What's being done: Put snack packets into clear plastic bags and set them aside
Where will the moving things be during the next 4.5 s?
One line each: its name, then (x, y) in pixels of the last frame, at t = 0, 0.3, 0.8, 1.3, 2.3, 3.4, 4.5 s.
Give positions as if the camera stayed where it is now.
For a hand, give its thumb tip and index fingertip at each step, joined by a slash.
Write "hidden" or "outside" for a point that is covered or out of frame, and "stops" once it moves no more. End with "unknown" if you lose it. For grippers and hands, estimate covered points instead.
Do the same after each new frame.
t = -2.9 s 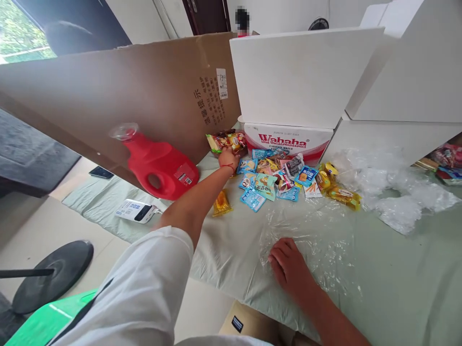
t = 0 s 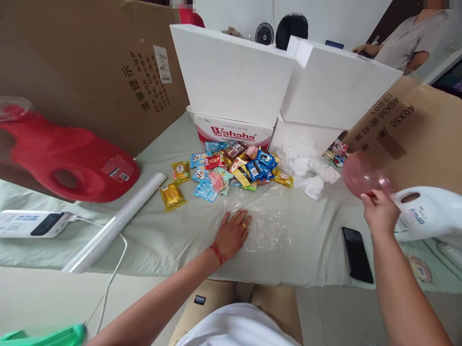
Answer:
translucent red plastic bowl: (365, 177) (354, 183) (347, 163) stops
clear plastic wrap sheet: (263, 221) (263, 221) (263, 221) (263, 221) (254, 232) (232, 248) (232, 248)
blue cookie packet: (254, 170) (254, 170) (254, 170) (254, 170) (254, 170) (250, 219) (239, 240)
yellow snack packet with black stripe: (243, 177) (243, 177) (243, 177) (243, 177) (243, 177) (243, 177) (246, 231)
left hand: (248, 229)/(254, 219) (244, 232)/(250, 218) (248, 237)/(251, 217) (249, 237)/(251, 219) (231, 228)/(236, 213) (229, 234)/(230, 216) (228, 233)/(231, 217)
right hand: (360, 194)/(363, 197) (348, 194)/(347, 193) (345, 176)/(345, 172) (316, 173)/(318, 172) (273, 258)/(267, 238) (255, 222)/(252, 206) (246, 241)/(248, 223)

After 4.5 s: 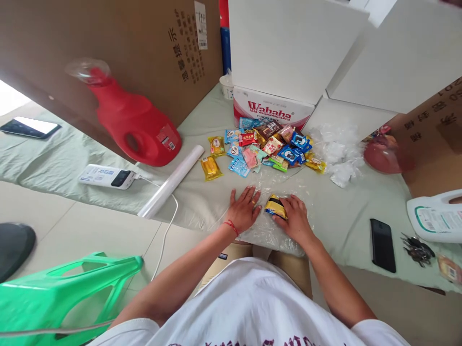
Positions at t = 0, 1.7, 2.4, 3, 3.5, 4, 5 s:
clear plastic wrap sheet: (273, 219) (288, 218) (293, 211) (281, 201) (284, 208) (290, 214) (276, 222)
left hand: (260, 205)/(262, 191) (251, 231)/(255, 204) unknown
right hand: (276, 214)/(278, 199) (297, 199)/(291, 197) (269, 180)/(269, 181) (279, 229)/(279, 218) (259, 239)/(245, 228) (250, 234)/(241, 223) (280, 215)/(274, 199)

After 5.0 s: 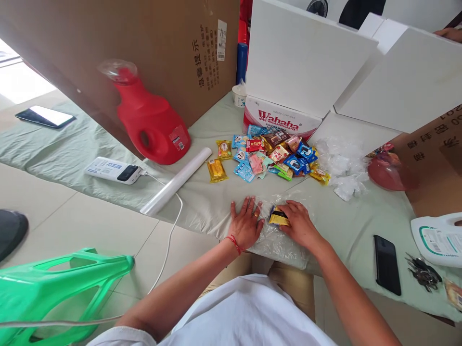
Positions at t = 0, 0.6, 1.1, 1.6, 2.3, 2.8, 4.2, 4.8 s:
clear plastic wrap sheet: (282, 234) (282, 234) (282, 234) (281, 220) (279, 213) (279, 207) (281, 205) (278, 200)
yellow snack packet with black stripe: (279, 216) (284, 215) (289, 216) (289, 216) (288, 216) (288, 212) (289, 212) (294, 214)
left hand: (263, 220)/(262, 204) (264, 220)/(262, 201) (261, 209)/(260, 197) (252, 201)/(252, 195) (271, 243)/(279, 237) (254, 207)/(250, 218) (286, 224)/(290, 214) (288, 220)/(292, 214)
right hand: (283, 225)/(277, 207) (291, 225)/(281, 207) (301, 257)/(296, 245) (308, 222)/(303, 221) (296, 208)/(291, 209) (298, 203)/(296, 206) (286, 188)/(284, 192) (279, 180)/(276, 183)

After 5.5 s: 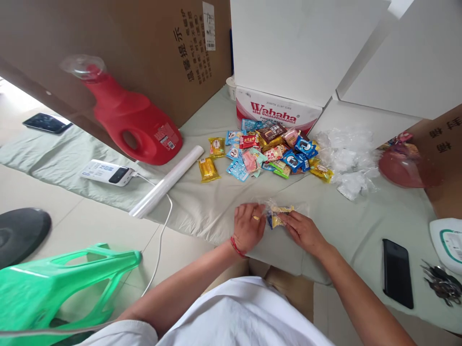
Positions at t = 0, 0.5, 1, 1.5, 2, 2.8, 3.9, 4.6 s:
clear plastic wrap sheet: (276, 212) (262, 216) (271, 214) (265, 214) (253, 213) (284, 214) (278, 205) (279, 209)
blue cookie packet: (271, 220) (271, 218) (267, 216) (267, 216) (263, 214) hidden hidden (283, 209)
yellow snack packet with black stripe: (280, 215) (280, 212) (276, 212) (275, 213) (271, 212) hidden (278, 205) hidden
left hand: (266, 215)/(266, 204) (228, 220)/(234, 226) (260, 214)/(259, 209) (254, 208)/(251, 211) (232, 205)/(226, 200) (279, 213)/(284, 221) (275, 212)/(271, 197) (269, 213)/(267, 202)
right hand: (287, 223)/(274, 214) (284, 222)/(271, 213) (282, 221)/(270, 210) (279, 221)/(269, 209) (276, 221)/(264, 211) (274, 227)/(264, 218) (285, 214)/(285, 213) (286, 212)/(284, 208)

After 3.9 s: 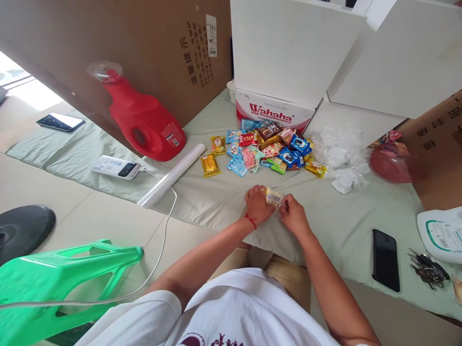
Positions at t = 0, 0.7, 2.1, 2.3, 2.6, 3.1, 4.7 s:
clear plastic wrap sheet: (274, 198) (274, 200) (393, 147) (414, 148) (350, 184) (304, 190) (385, 155)
blue cookie packet: hidden (277, 200) (397, 150) (422, 148) (357, 186) (306, 191) (384, 157)
yellow snack packet with black stripe: (274, 198) hidden hidden hidden hidden (301, 183) hidden
left hand: (271, 205)/(267, 191) (264, 203)/(263, 194) (238, 208)/(242, 203) (246, 205)/(253, 201) (307, 196)/(317, 178) (300, 193)/(298, 189) (235, 214)/(240, 197)
right hand: (280, 206)/(280, 205) (281, 202)/(279, 200) (407, 143)/(400, 145) (426, 155)/(426, 153) (367, 189)/(362, 188) (312, 197)/(310, 192) (394, 154)/(397, 156)

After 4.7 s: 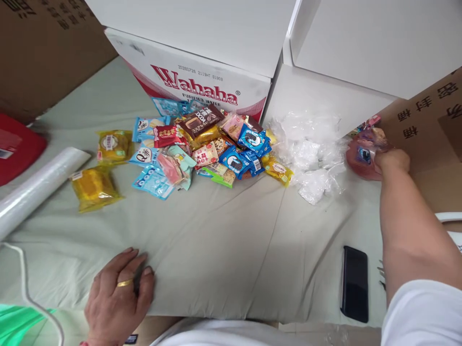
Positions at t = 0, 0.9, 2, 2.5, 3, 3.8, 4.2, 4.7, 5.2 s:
clear plastic wrap sheet: (367, 152) (364, 142) (368, 148) stops
blue cookie packet: (365, 155) (362, 143) (368, 149) stops
crumpled white plastic bag: (316, 185) (316, 185) (316, 185) (316, 185) (312, 185) (336, 235) (326, 248) (307, 272) (307, 272)
crumpled clear plastic wrap: hidden hidden hidden hidden (339, 190) (327, 251) (285, 255) (260, 261) (254, 267)
left hand: (148, 272)/(149, 249) (149, 269)/(149, 258) (148, 303)/(159, 298) (130, 327)/(148, 311) (177, 318)/(189, 312) (291, 199)/(281, 182) (270, 269)/(271, 260) (239, 268)/(243, 271) (225, 287)/(236, 254)
right hand: (377, 150)/(380, 153) (364, 158)/(375, 152) unknown

